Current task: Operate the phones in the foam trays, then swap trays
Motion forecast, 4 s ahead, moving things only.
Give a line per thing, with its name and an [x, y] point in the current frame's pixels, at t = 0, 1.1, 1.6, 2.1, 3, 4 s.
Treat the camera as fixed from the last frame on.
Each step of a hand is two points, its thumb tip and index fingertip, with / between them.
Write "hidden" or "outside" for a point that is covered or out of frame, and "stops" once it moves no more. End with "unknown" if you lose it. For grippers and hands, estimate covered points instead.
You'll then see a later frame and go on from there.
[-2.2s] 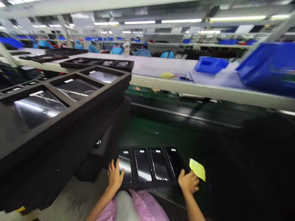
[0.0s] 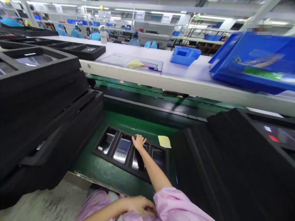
black foam tray with four phones: [131, 153] hidden hidden [118, 163] stops

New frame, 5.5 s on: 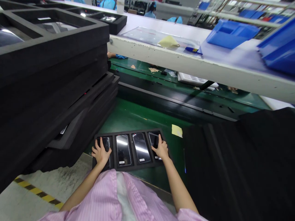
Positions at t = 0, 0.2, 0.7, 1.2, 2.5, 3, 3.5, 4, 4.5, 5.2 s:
left hand: [108, 147]/[100, 138] [108, 147]/[100, 138] [108, 147]/[100, 138] [120, 149]/[121, 143] [127, 150]/[127, 145] [127, 150]/[127, 145] unknown
right hand: [152, 146]/[160, 135] [153, 145]/[160, 135] [152, 146]/[160, 135] [146, 146]/[149, 142] [141, 146]/[144, 146] [141, 146]/[144, 146] [141, 146]/[144, 146] stops

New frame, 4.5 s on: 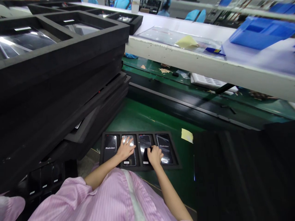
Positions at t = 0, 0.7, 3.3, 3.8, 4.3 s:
black foam tray with four phones: [59, 36] [59, 36] hidden [207, 175] [144, 150]
left hand: [134, 150]/[134, 145] [134, 153]/[135, 149] [16, 159]/[49, 126] [91, 133]/[111, 121] [102, 154]/[97, 144]

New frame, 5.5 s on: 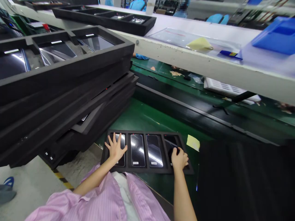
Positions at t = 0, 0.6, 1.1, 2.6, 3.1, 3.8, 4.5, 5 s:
left hand: [125, 145]/[119, 134] [122, 146]/[120, 133] [120, 144]/[121, 133] [121, 139]/[123, 129] [121, 139]/[123, 129] unknown
right hand: [174, 149]/[178, 149] [175, 148]/[178, 149] [175, 148]/[178, 149] [175, 147]/[178, 147] [175, 147]/[178, 147] [175, 147]/[178, 147] [169, 147]/[171, 144] [160, 143]/[160, 144]

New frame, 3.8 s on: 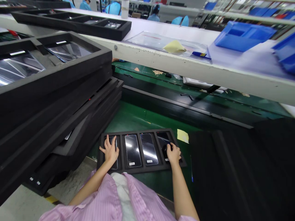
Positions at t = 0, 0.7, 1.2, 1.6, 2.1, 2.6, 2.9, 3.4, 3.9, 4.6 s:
right hand: [167, 145]/[170, 144] [162, 147]/[163, 143] [153, 144]/[154, 145] stops

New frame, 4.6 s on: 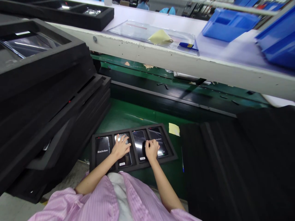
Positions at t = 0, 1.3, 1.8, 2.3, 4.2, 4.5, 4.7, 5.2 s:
black foam tray with four phones: [12, 52] [12, 52] [12, 52] outside [136, 146] [137, 151] stops
right hand: [145, 140]/[147, 143] outside outside unknown

